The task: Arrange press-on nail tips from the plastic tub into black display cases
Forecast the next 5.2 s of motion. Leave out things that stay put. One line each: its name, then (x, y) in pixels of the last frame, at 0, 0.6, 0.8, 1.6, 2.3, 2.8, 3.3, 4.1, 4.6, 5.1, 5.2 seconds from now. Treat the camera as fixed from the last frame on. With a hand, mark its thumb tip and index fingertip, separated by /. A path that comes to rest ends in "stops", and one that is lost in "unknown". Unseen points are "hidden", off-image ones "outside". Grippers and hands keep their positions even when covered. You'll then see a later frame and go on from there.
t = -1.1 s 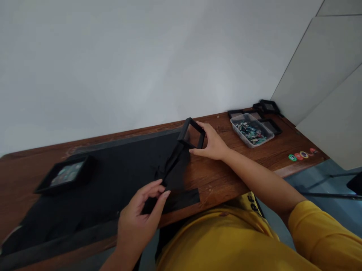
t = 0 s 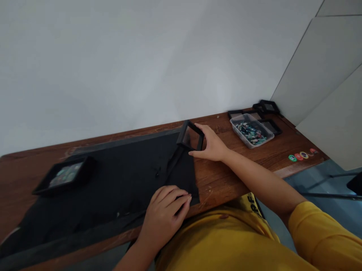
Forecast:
black hinged display case: (191, 137) (190, 139) (189, 140) (188, 150) (187, 151) (200, 147) (207, 149) stops
dark teal nail tip: hidden hidden hidden hidden hidden hidden hidden hidden (208, 140) (201, 145) (200, 147)
left hand: (185, 194)/(191, 199) (188, 194)/(194, 195) (185, 171)/(171, 150) (191, 157)/(181, 138) (185, 158)/(178, 142) (197, 166)/(189, 149) (203, 168)/(202, 155) (210, 180)/(208, 153) (204, 161)/(202, 135) (207, 158)/(212, 148) (207, 162)/(211, 150)
right hand: (187, 154)/(191, 124) (188, 155)/(191, 125) (186, 160)/(186, 128) (189, 169)/(183, 143) (191, 150)/(186, 142) (197, 125)/(200, 136) (201, 130)/(204, 121) (245, 131)/(243, 131) (207, 151)/(213, 148) (203, 159)/(205, 161) (202, 162)/(204, 163)

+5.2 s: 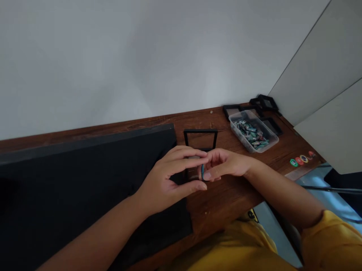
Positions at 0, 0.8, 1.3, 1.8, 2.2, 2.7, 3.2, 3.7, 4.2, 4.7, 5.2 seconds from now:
black hinged display case: (201, 148) (201, 148) (201, 148) (201, 148) (205, 157) stops
dark teal nail tip: (203, 172) (192, 166) (194, 163) (199, 164) stops
left hand: (207, 181)/(210, 162) (199, 168)/(198, 158) (194, 166)/(194, 158) (193, 162)/(190, 151) (197, 166)/(187, 146) (201, 168)/(186, 131) (199, 163)/(196, 147) (196, 157)/(194, 148) (196, 159)/(196, 151) stops
right hand: (200, 181)/(201, 180) (200, 160)/(203, 159) (203, 155)/(207, 156) (247, 116)/(248, 116) (242, 136)/(241, 132) (245, 135)/(244, 134) (250, 121)/(246, 120) (204, 169)/(200, 172) (204, 166)/(204, 169) (202, 169)/(203, 168) (199, 168)/(202, 163)

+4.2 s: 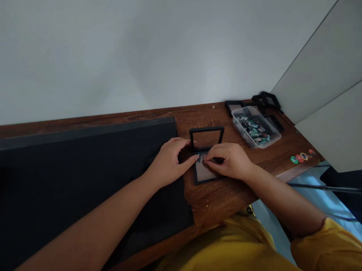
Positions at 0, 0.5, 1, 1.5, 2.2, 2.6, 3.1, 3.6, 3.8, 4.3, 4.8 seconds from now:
pale silvery nail tip: hidden hidden hidden hidden (237, 147) (208, 161) (212, 159) (211, 157) (211, 156) (208, 154) (208, 155)
right hand: (205, 161)/(205, 164) (202, 164)/(204, 163) (200, 162)/(202, 158) (252, 129)/(251, 124) (234, 148)/(237, 140) (210, 160)/(207, 161) (212, 153)/(204, 152) (209, 165)/(207, 150) (210, 161)/(206, 150) (209, 156)/(205, 151) (209, 157)/(205, 152)

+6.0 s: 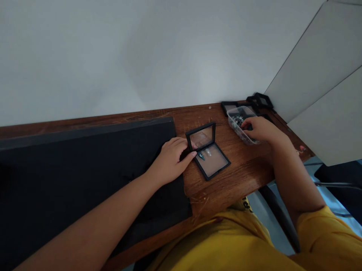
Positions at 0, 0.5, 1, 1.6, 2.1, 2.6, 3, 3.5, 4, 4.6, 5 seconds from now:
small pinkish nail tip: hidden hidden (252, 124) (251, 120) (217, 150) (211, 151) (209, 151) stops
left hand: (195, 150)/(195, 150) (195, 152)/(196, 150) (190, 146)/(190, 141) (179, 135)/(178, 127) (190, 141)/(189, 126) (188, 140)/(188, 135) stops
right hand: (243, 131)/(241, 129) (245, 127)/(244, 127) (253, 125)/(253, 125) (255, 120)/(253, 120) (217, 149)/(216, 152) (216, 148)/(210, 153) (209, 153)/(209, 148) (213, 148)/(206, 148) (210, 152)/(207, 146) (213, 151)/(207, 145) (208, 154)/(206, 144)

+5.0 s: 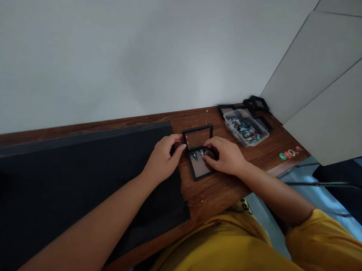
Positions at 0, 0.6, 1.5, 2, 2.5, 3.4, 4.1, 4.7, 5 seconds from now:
dark jeweled nail tip: hidden hidden hidden hidden hidden (211, 152) (206, 152) (204, 163) (205, 166)
left hand: (184, 144)/(185, 139) (184, 144)/(185, 139) (184, 144)/(185, 140) (184, 144)/(186, 140) (183, 144)/(184, 140) (183, 144)/(184, 140) (191, 154)/(191, 144) (205, 168)/(206, 155) (206, 171)/(212, 156)
right hand: (206, 156)/(204, 147) (208, 154)/(204, 149) (212, 151)/(205, 156) (208, 152)/(204, 152) (248, 124)/(246, 117) (212, 150)/(214, 152) (207, 152)/(204, 151) (203, 163)/(198, 151) (204, 164)/(196, 149)

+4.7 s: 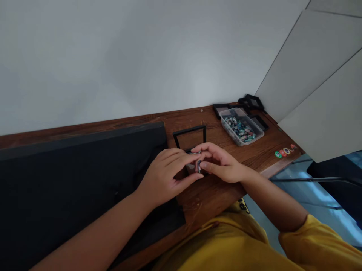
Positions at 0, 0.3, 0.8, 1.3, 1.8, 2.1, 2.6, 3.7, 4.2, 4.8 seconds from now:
dark jeweled nail tip: (199, 166) (200, 169) (199, 171) (199, 170) (200, 170) (198, 168) (192, 162) (204, 150) stops
left hand: (200, 171)/(201, 157) (201, 173)/(207, 157) (200, 175)/(205, 163) (198, 177)/(207, 162) (198, 176)/(206, 164) (198, 174)/(204, 163) (194, 164)/(195, 156) (179, 151)/(181, 148) (174, 147)/(173, 140) (181, 149)/(172, 130)
right hand: (198, 166)/(192, 153) (198, 166)/(190, 151) (199, 169)/(189, 156) (200, 170)/(191, 157) (199, 170)/(193, 159) (199, 165)/(190, 156) (196, 177)/(188, 162) (203, 151)/(202, 147) (204, 150)/(201, 147) (219, 137)/(216, 138)

